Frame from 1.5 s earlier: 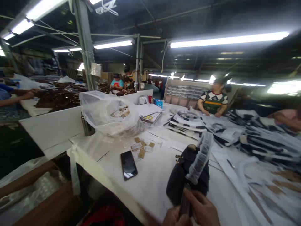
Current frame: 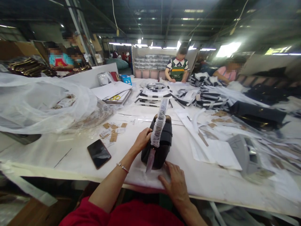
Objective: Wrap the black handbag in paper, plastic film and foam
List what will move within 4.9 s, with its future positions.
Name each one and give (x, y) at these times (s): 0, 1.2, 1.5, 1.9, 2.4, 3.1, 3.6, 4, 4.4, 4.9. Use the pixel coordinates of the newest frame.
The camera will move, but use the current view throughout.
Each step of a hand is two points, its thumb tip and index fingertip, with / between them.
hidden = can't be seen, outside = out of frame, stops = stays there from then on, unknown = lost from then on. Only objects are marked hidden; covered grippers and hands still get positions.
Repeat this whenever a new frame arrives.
black handbag: (157, 141) (155, 146) (153, 143) (151, 140) (154, 142) (153, 141) (158, 148) (157, 145) (154, 148) (158, 152)
left hand: (152, 133)/(154, 132) (156, 148)/(156, 152) (155, 145)/(154, 149) (155, 144)/(155, 145) (146, 142)/(159, 145) (138, 146)/(127, 134) (144, 133)/(138, 132) (149, 158)/(153, 140) (149, 157)/(153, 139) (151, 159)/(152, 142)
right hand: (162, 174)/(165, 162) (186, 163)/(186, 158) (175, 160)/(178, 152) (180, 153)/(178, 150) (180, 155)/(178, 153) (172, 150)/(180, 135) (181, 138)/(183, 135) (161, 158)/(160, 145) (159, 140)/(157, 140) (159, 141)/(156, 145)

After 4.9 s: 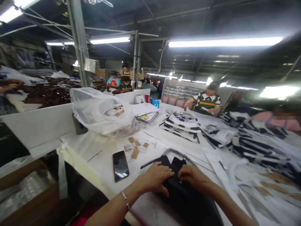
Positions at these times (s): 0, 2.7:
black handbag: (181, 191) (174, 192)
left hand: (172, 198)/(175, 176) (163, 224)/(171, 197)
right hand: (184, 179)/(179, 182) outside/(173, 208)

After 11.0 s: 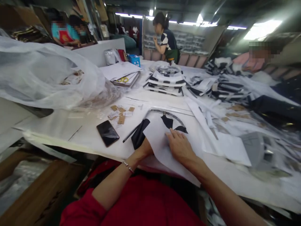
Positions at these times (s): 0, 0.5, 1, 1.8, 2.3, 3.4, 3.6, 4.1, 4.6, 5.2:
black handbag: (158, 133) (157, 133) (158, 134) (159, 134) (158, 134) (165, 136) stops
white wrapping paper sheet: (166, 146) (165, 141) (158, 144) (160, 138) (165, 132) (166, 134) stops
left hand: (161, 138)/(162, 137) (159, 156)/(161, 152) (152, 155)/(158, 150) (160, 157)/(160, 155) (161, 157)/(163, 148) (160, 142)/(165, 138) (159, 145)/(163, 142) (163, 153)/(164, 146) (163, 154)/(164, 146) (163, 150)/(162, 148)
right hand: (172, 141)/(167, 134) (170, 138)/(173, 129) (159, 142)/(156, 136) (161, 159)/(156, 143) (163, 144)/(158, 140) (163, 152)/(154, 148) (168, 145)/(164, 143) (167, 146)/(163, 142) (164, 145)/(162, 144) (163, 145)/(162, 144)

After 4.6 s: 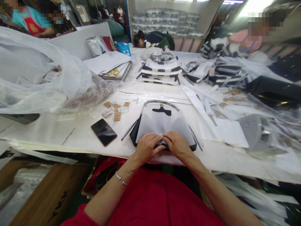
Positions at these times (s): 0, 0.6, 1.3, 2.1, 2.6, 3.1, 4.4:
left hand: (164, 147)/(164, 139) (163, 144)/(162, 141) (163, 144)/(165, 140) (164, 147)/(164, 141) (161, 121)/(161, 123) (160, 121)/(156, 121) (161, 119)/(156, 123)
right hand: (165, 138)/(162, 137) (164, 138)/(162, 137) (167, 141)/(164, 141) (158, 123)/(158, 124) (160, 123)/(158, 124) (163, 120)/(164, 121) (162, 117)/(166, 123)

